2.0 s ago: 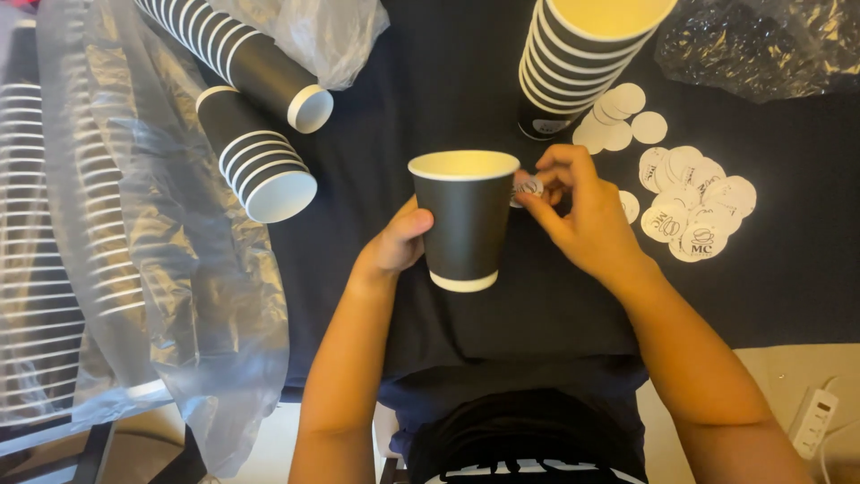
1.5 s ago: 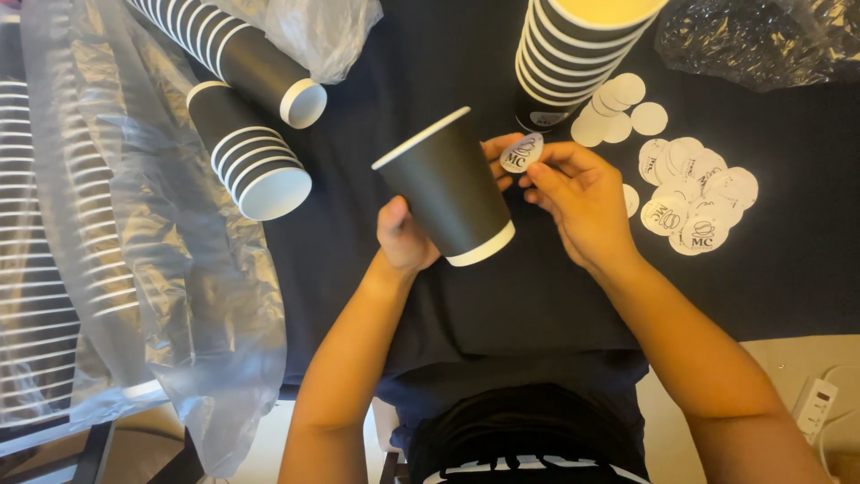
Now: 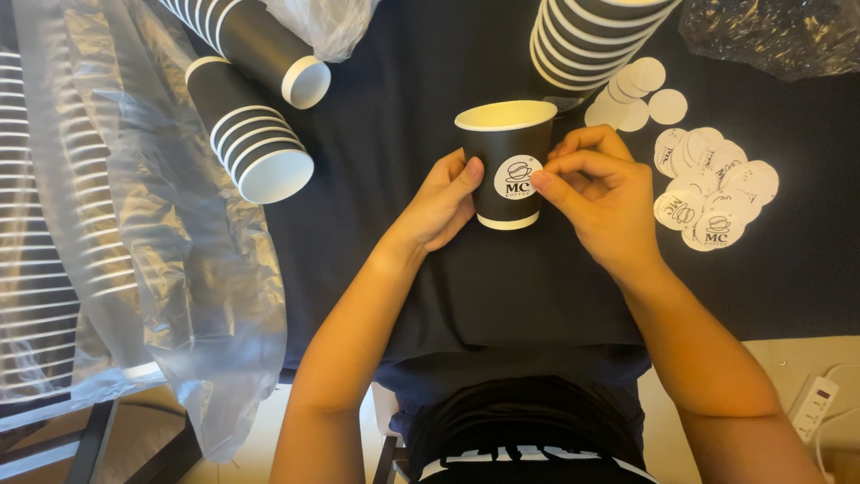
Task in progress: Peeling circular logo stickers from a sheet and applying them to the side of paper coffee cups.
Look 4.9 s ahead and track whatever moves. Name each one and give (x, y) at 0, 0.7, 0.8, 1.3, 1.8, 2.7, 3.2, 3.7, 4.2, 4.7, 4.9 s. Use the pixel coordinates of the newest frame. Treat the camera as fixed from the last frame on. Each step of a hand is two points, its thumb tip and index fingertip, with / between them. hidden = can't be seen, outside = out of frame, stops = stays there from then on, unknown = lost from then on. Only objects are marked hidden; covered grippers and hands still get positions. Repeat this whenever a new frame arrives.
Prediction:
black paper cup: (507, 164) (513, 167) (524, 175) (523, 180) (516, 175) hidden hidden outside stops
round MC logo sticker: (517, 177) (524, 183) (531, 193) (536, 198) (527, 192) hidden hidden hidden hidden hidden hidden
black paper cup: (274, 173) (274, 173) (274, 173) (274, 173) (274, 173) (274, 173) (264, 192) (315, 266) (325, 245) (267, 269) (332, 274)
black paper cup: (224, 93) (224, 93) (224, 93) (224, 93) (224, 93) (224, 93) (211, 113) (352, 169) (358, 147) (346, 120) (345, 114)
black paper cup: (245, 118) (245, 118) (245, 118) (245, 118) (245, 118) (236, 131) (232, 136) (338, 204) (343, 197) (329, 168) (324, 160)
black paper cup: (251, 130) (251, 130) (251, 130) (251, 130) (251, 130) (244, 142) (242, 147) (331, 218) (338, 211) (323, 183) (319, 174)
black paper cup: (258, 142) (258, 142) (258, 142) (258, 142) (258, 142) (254, 153) (252, 157) (326, 231) (333, 226) (316, 199) (312, 194)
left hand: (488, 155)/(516, 148) (492, 166)/(514, 149) (498, 169)/(527, 153) (496, 185)/(525, 150) (484, 170)/(522, 144) (349, 151)/(287, 120) (234, 209)/(225, 187) (294, 252)/(289, 231) (297, 232)/(295, 216) (229, 293)/(229, 250) (300, 281)/(280, 236)
right hand: (534, 174)/(543, 177) (530, 180)/(594, 95) (538, 175)/(590, 96) (562, 167)/(571, 91) (505, 198)/(559, 93) (716, 51)/(736, 47) unknown

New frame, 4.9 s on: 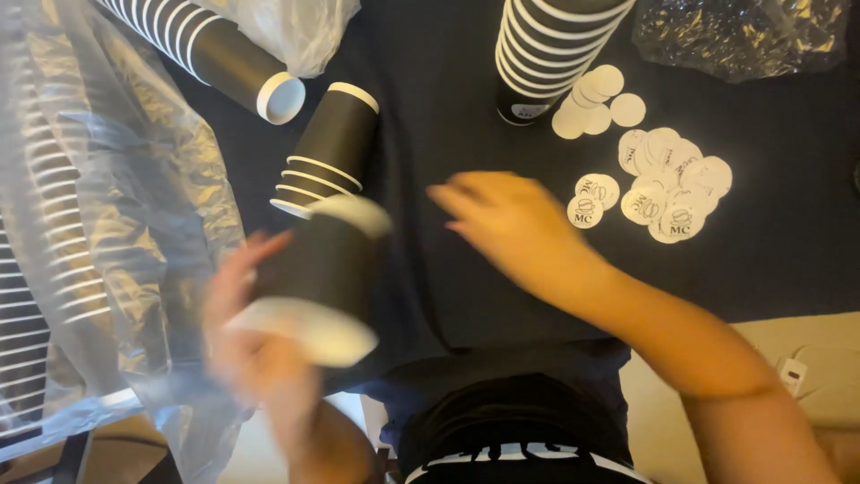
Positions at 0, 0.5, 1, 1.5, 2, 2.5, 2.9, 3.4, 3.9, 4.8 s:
black paper cup: (317, 282) (461, 128) (439, 110) (433, 98) stops
round MC logo sticker: (585, 211) (586, 196) (500, 167) (496, 132) (487, 129) stops
left hand: (285, 293)/(262, 248) (432, 129)/(437, 97) (483, 148)/(409, 72) (500, 160)/(490, 148) (483, 146)/(481, 138) (487, 149)/(485, 140) stops
right hand: (461, 216)/(442, 184) (577, 203)/(582, 184) (500, 159)/(493, 152) (503, 141)/(516, 121) (493, 147)/(494, 137) stops

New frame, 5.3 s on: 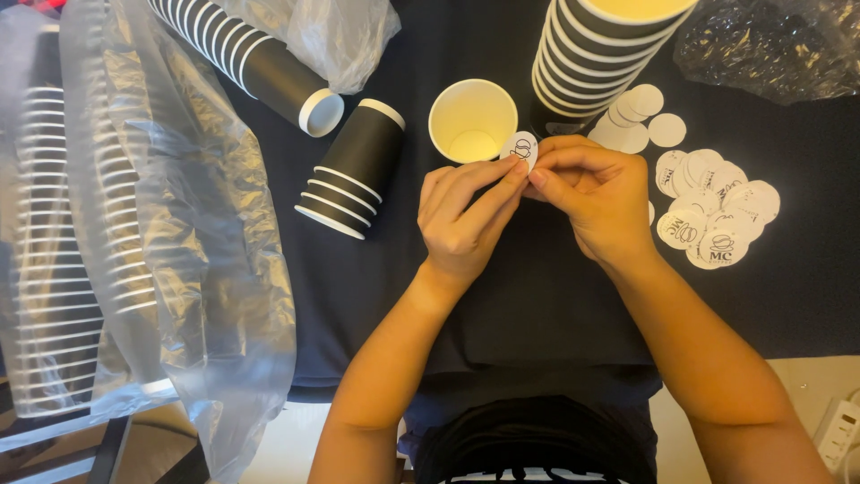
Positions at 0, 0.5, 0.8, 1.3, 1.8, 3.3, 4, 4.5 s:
round MC logo sticker: (520, 151) (518, 149) (517, 150) (517, 153) (516, 155) (520, 194) (537, 208) (518, 205)
left hand: (522, 175)/(523, 169) (521, 172)/(521, 165) (520, 174)/(521, 166) (523, 174)/(524, 171) (522, 176)/(523, 172) (529, 211)/(533, 211) (541, 230)/(536, 215) (494, 201)/(494, 202)
right hand: (531, 171)/(532, 165) (529, 171)/(530, 165) (528, 171)/(528, 164) (529, 174)/(530, 167) (528, 176)/(529, 169) (536, 213)/(539, 210) (538, 219)/(545, 218) (569, 206)/(578, 204)

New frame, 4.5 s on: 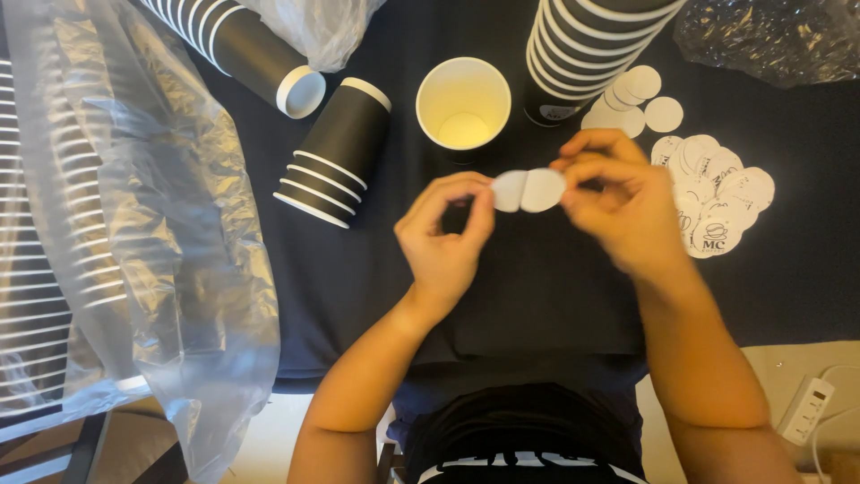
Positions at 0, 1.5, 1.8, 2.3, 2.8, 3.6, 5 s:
black paper cup: (464, 108) (465, 112) (457, 143) (461, 143) (446, 127) (470, 156) (514, 160)
round MC logo sticker: (509, 191) (513, 191) (530, 177) (546, 152) (544, 157) (547, 160) (534, 178)
white round sticker backing: (542, 190) (589, 126) stops
left hand: (485, 187)/(484, 188) (494, 148)/(425, 82) (464, 157)/(460, 124) (441, 149)/(460, 110) (414, 128)/(456, 120) (425, 149)/(491, 129) (506, 181)/(498, 135)
right hand: (562, 192)/(571, 190) (523, 190)/(536, 146) (546, 172)/(553, 168) (567, 159)/(571, 154) (567, 154)/(577, 145) (554, 156)/(586, 126) (548, 172)/(557, 176)

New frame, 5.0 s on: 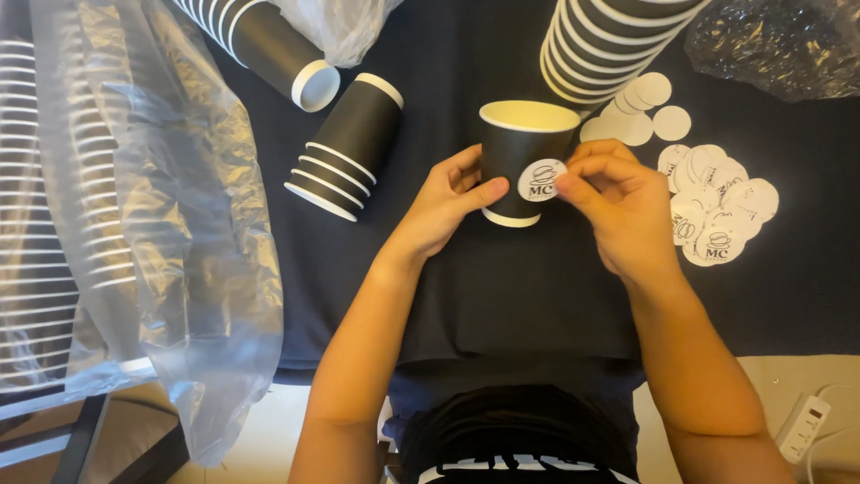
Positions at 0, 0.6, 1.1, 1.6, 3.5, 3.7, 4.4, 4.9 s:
black paper cup: (523, 161) (525, 160) (525, 160) (544, 171) hidden hidden hidden hidden
round MC logo sticker: (542, 180) (535, 177) (537, 179) (551, 199) hidden hidden hidden hidden
black paper cup: (361, 120) (361, 120) (361, 120) (361, 120) (361, 120) (362, 120) (354, 133) (344, 123)
black paper cup: (337, 161) (337, 161) (337, 161) (337, 161) (337, 161) (348, 163) (340, 178) (333, 162)
black paper cup: (331, 176) (331, 176) (331, 176) (331, 176) (331, 176) (344, 177) (336, 193) (330, 175)
black paper cup: (322, 198) (322, 198) (322, 198) (322, 198) (322, 198) (339, 202) (328, 217) (325, 204)
left hand: (515, 182)/(508, 137) (518, 186)/(515, 140) (518, 185)/(513, 138) (534, 205)/(532, 145) (301, 210)/(295, 171) (302, 194)/(298, 184) (275, 200)/(290, 195) (307, 200)/(300, 186)
right hand: (556, 175)/(564, 179) (548, 175)/(557, 179) (547, 171)/(566, 178) (588, 177)/(610, 98) unknown

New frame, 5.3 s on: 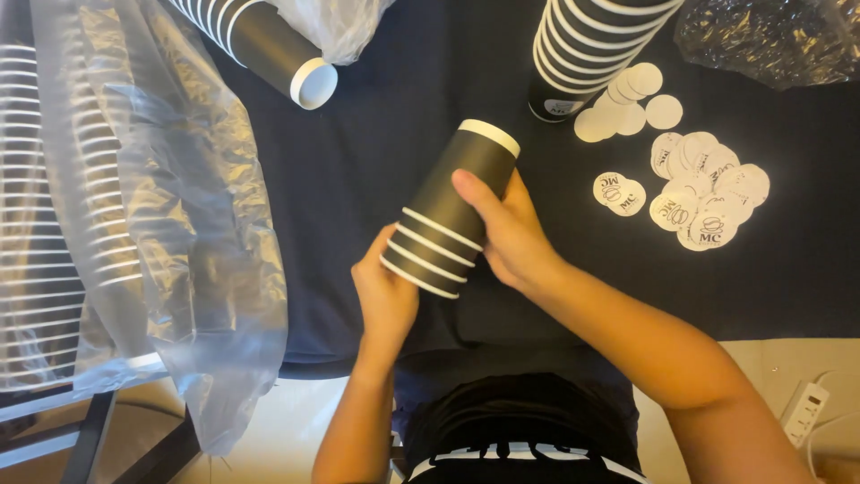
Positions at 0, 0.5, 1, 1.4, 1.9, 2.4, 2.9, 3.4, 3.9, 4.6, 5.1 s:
black paper cup: (466, 180) (456, 191) (442, 196) (442, 138) (392, 157) stops
black paper cup: (438, 239) (436, 264) (425, 262) (394, 237) (331, 207) (482, 178) (417, 84) (395, 100) stops
black paper cup: (430, 257) (431, 284) (421, 281) (379, 277) (347, 288) (417, 304) (318, 227) (347, 228) (411, 237) (473, 156) (387, 66)
black paper cup: (422, 274) (426, 306) (416, 300) (373, 294) (349, 304) (392, 359) (325, 300) (351, 300) (398, 320) (402, 254) (318, 215)
left hand: (420, 243)/(416, 226) (428, 254)/(433, 265) (413, 262)/(418, 273) (406, 245)/(407, 255) (371, 276)/(371, 284) (350, 288)/(349, 298) (349, 240)/(348, 253) (340, 243)/(339, 258) (404, 264)/(386, 287) (403, 311)/(422, 317) (343, 239)/(256, 199)
right hand: (462, 181)/(476, 151) (430, 198)/(444, 154) (427, 201)/(430, 166) (440, 168)/(457, 86) (396, 197)/(488, 83) (500, 209)/(476, 71) (380, 119)/(428, 1) (399, 178)/(438, 110) (408, 219)/(403, 144) (489, 109)/(468, 109) (346, 87)/(393, 3)

